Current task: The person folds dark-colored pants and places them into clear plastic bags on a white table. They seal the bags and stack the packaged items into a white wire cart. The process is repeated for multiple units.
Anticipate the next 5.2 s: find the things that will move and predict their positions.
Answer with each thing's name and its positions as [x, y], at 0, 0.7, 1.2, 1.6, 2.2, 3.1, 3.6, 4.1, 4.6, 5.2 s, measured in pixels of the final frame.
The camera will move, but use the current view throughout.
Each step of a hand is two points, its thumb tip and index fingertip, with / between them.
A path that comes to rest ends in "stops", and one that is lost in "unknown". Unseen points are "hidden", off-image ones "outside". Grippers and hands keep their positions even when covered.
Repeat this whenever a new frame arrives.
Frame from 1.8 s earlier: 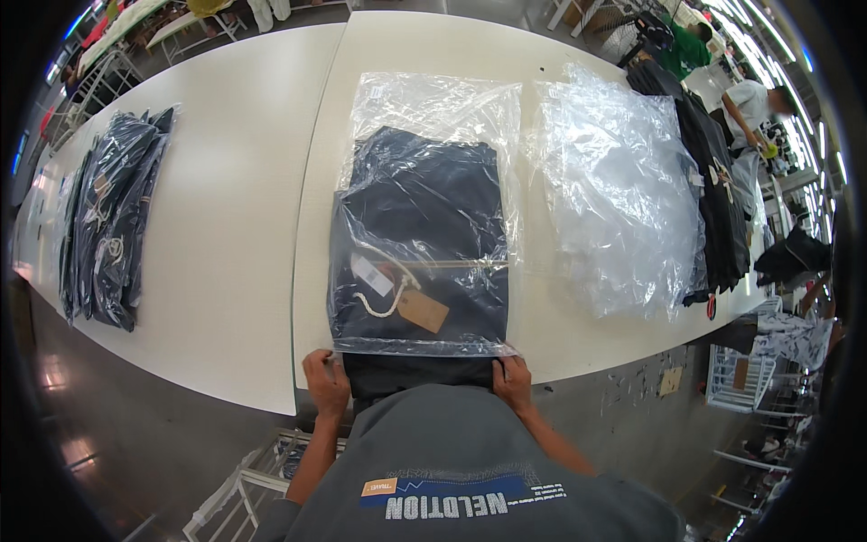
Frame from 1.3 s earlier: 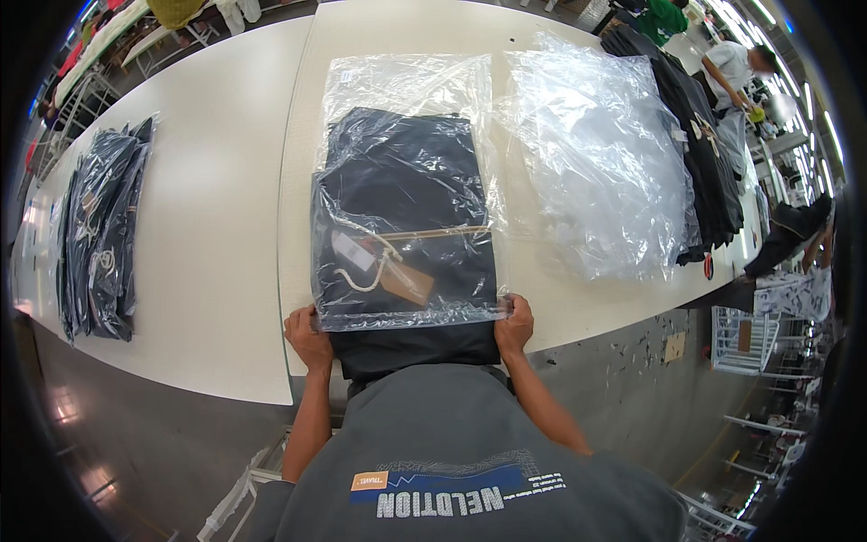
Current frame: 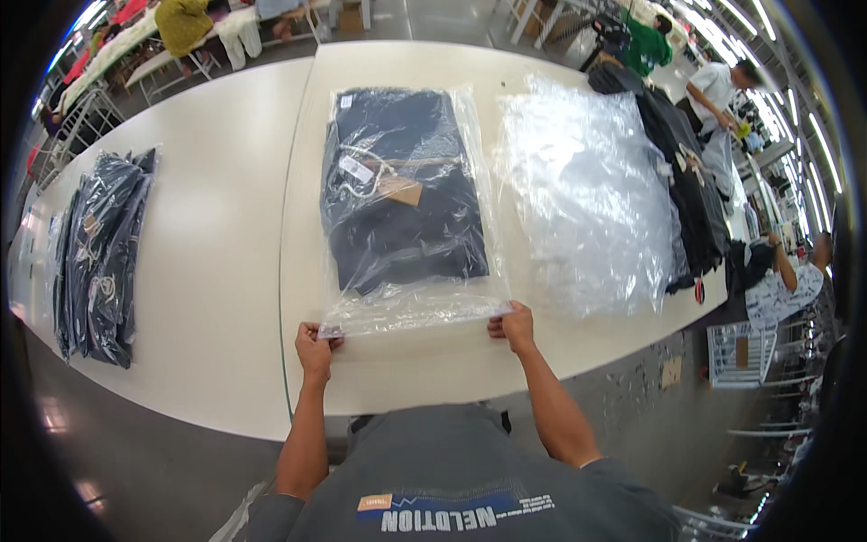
folded dark pants with tag: [401, 183] [400, 231] [395, 234] [400, 245] [431, 265] [488, 233] [371, 231] [383, 225] [389, 231] [381, 244]
clear plastic bag: [406, 203] [405, 249] [399, 249] [403, 258] [431, 271] [487, 234] [374, 250] [384, 238] [393, 248] [390, 257]
left hand: [327, 330]/[323, 332] [316, 393]/[313, 379] [340, 331]/[324, 324] [360, 350]/[354, 347] [437, 246]/[452, 222] [407, 95]/[428, 88] [268, 239]/[251, 218] [311, 317]/[295, 322] [316, 320]/[310, 324] [321, 372]/[323, 377]
right hand: [504, 312]/[496, 312] [507, 368]/[505, 359] [472, 323]/[477, 322] [484, 327]/[483, 323] [516, 347]/[515, 344] [572, 351]/[582, 340] [352, 398]/[379, 369] [485, 307]/[495, 306] [494, 323]/[495, 328] [507, 340]/[507, 347]

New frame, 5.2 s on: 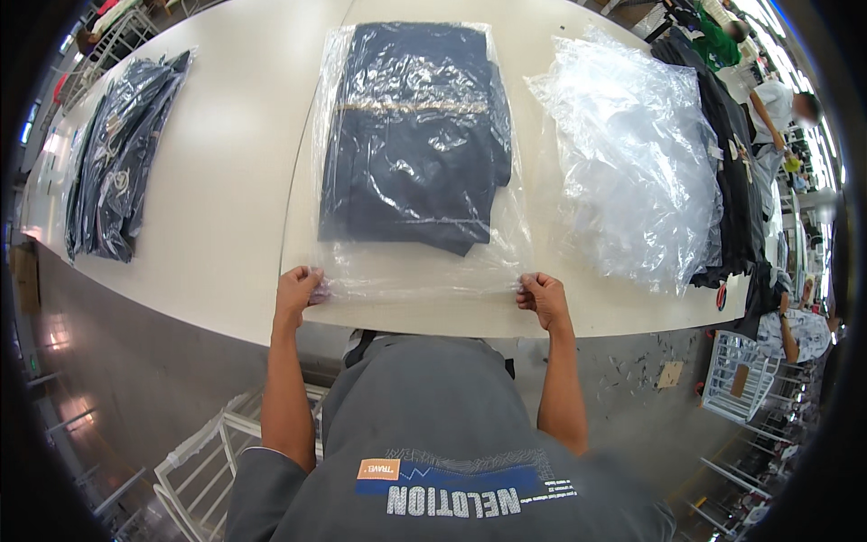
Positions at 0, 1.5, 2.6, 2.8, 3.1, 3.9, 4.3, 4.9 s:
clear plastic bag: [416, 154] [378, 165] [376, 175] [376, 177] [385, 172] [397, 180] [403, 177] [405, 170]
left hand: [321, 272]/[322, 278] [335, 300]/[335, 300] [335, 293]/[335, 298] [332, 302]/[334, 305] [328, 302]/[329, 304] [380, 298]/[383, 296] [372, 290]/[378, 286] [430, 266]/[435, 264]
right hand: [524, 276]/[523, 283] [347, 294]/[344, 285] [341, 330]/[332, 320] [357, 331]/[349, 318] [372, 296]/[365, 287] [397, 321]/[388, 309] [409, 298]/[410, 295] [431, 297]/[428, 296]

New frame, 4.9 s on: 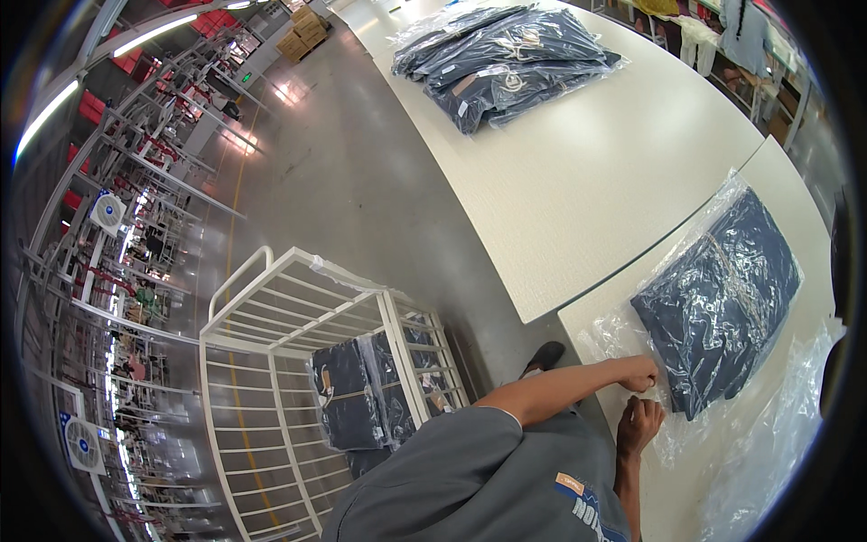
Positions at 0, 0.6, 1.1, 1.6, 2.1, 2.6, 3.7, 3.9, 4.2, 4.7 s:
left hand: [648, 384]/[649, 387] [620, 411]/[626, 405] [659, 415]/[651, 408] [666, 417]/[652, 415] [650, 432]/[636, 425] [670, 435]/[657, 431] [638, 452]/[641, 451] [645, 438]/[649, 438] [633, 349]/[647, 337] [585, 289]/[577, 286]
right hand: [634, 403]/[634, 400] [642, 421]/[649, 407] [649, 419]/[652, 412] [641, 436]/[646, 422] [653, 440]/[654, 434] [644, 449]/[648, 440] [640, 470]/[646, 462] [634, 470]/[637, 470] [655, 464]/[654, 466] [663, 466]/[656, 467]

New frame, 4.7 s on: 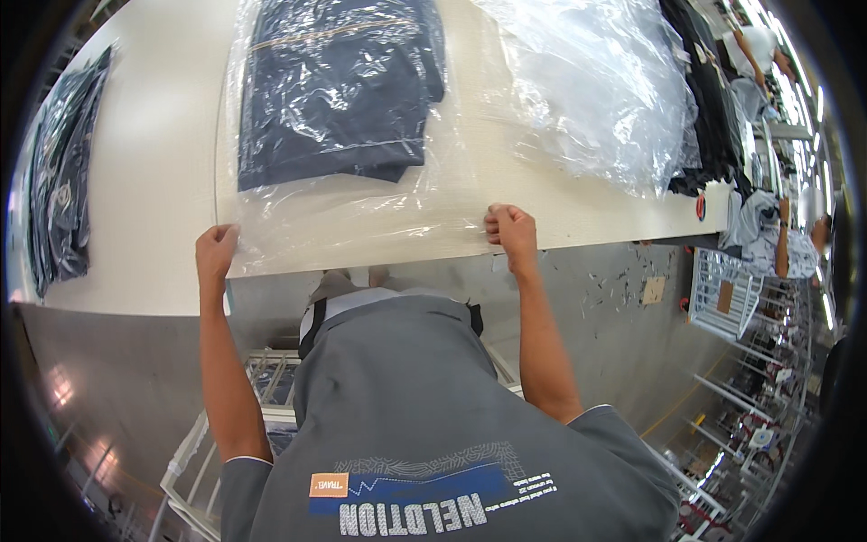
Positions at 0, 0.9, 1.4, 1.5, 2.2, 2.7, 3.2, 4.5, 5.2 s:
clear plastic bag: [343, 98] [347, 98] [345, 96] [345, 95] [343, 80] stops
left hand: [234, 227]/[232, 231] [247, 248]/[250, 249] [232, 252]/[232, 242] [225, 250]/[228, 237] [227, 198]/[232, 201] [237, 195]/[241, 199] [237, 191]/[236, 189] [245, 194]/[248, 201] [243, 205]/[245, 216]
right hand: [489, 208]/[486, 215] [490, 202]/[488, 206] [506, 196]/[500, 187] [509, 193]/[502, 183] [500, 151]/[493, 154] [482, 152]/[483, 156] [468, 155]/[474, 158] [473, 162]/[474, 167] [461, 169]/[458, 176]

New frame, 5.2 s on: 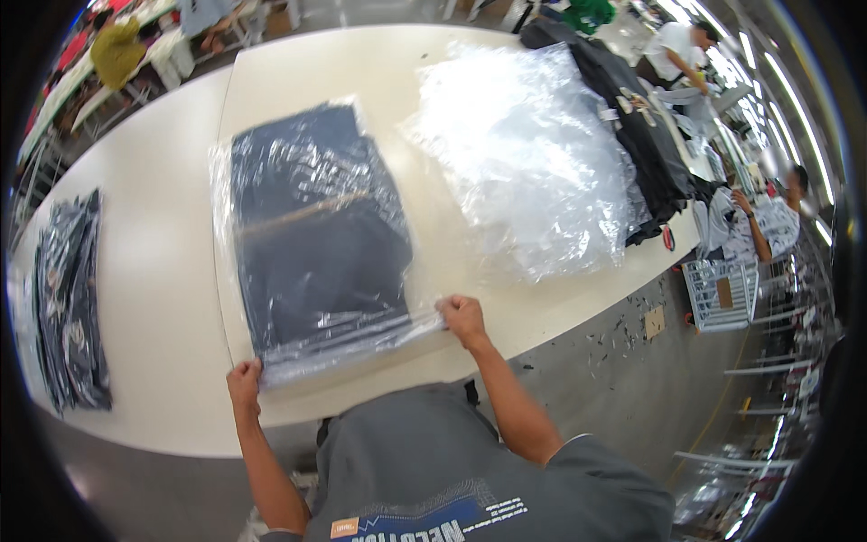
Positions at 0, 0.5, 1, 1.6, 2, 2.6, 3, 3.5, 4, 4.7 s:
folded dark pants with tag: [318, 233] [315, 241] [295, 193] [309, 238] [309, 232] [324, 262] [358, 316] [361, 341] [441, 515] [352, 541]
clear plastic bag: [320, 237] [319, 244] [287, 195] [312, 236] [311, 229] [326, 259] [358, 311] [362, 338] [442, 511] [353, 540]
left hand: [257, 361]/[261, 370] [228, 360]/[234, 370] unknown
right hand: [437, 302]/[436, 309] [463, 287]/[462, 301] outside [439, 284]/[440, 286] [400, 339]/[398, 348] [383, 340]/[389, 346] [429, 398]/[434, 398] [427, 452]/[434, 451] outside outside

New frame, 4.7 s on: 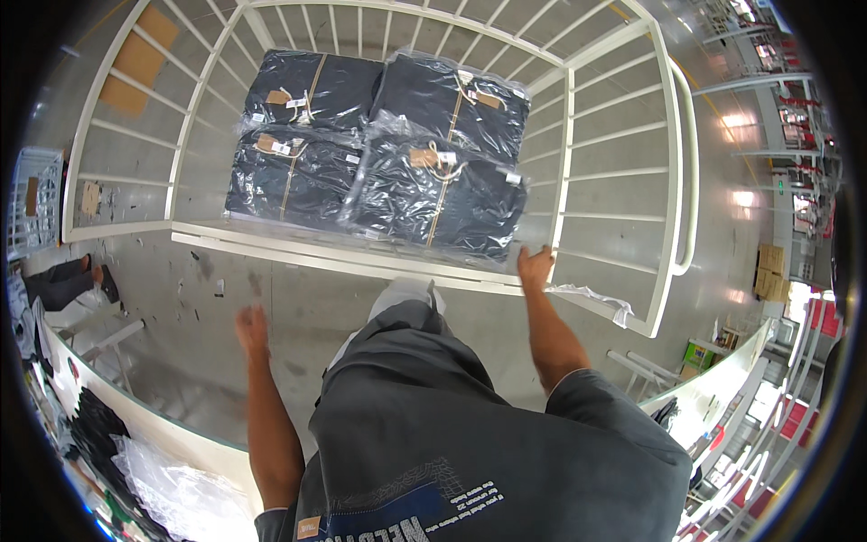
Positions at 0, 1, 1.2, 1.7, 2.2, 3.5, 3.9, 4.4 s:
folded dark pants with tag: [84, 440] [84, 440] [84, 440] [117, 456] [122, 453] [108, 423] [118, 406] [278, 488]
left hand: [256, 304]/[252, 305] [322, 472]/[318, 478] [335, 470]/[332, 474] [341, 467]/[363, 473] [339, 468]/[359, 472] [133, 484]/[126, 477] [176, 482]/[170, 477] [345, 533]/[341, 531]
right hand: [521, 248]/[545, 247] [165, 402]/[162, 395] [114, 435]/[116, 432] [84, 438]/[82, 427] [81, 446]/[81, 437] unknown

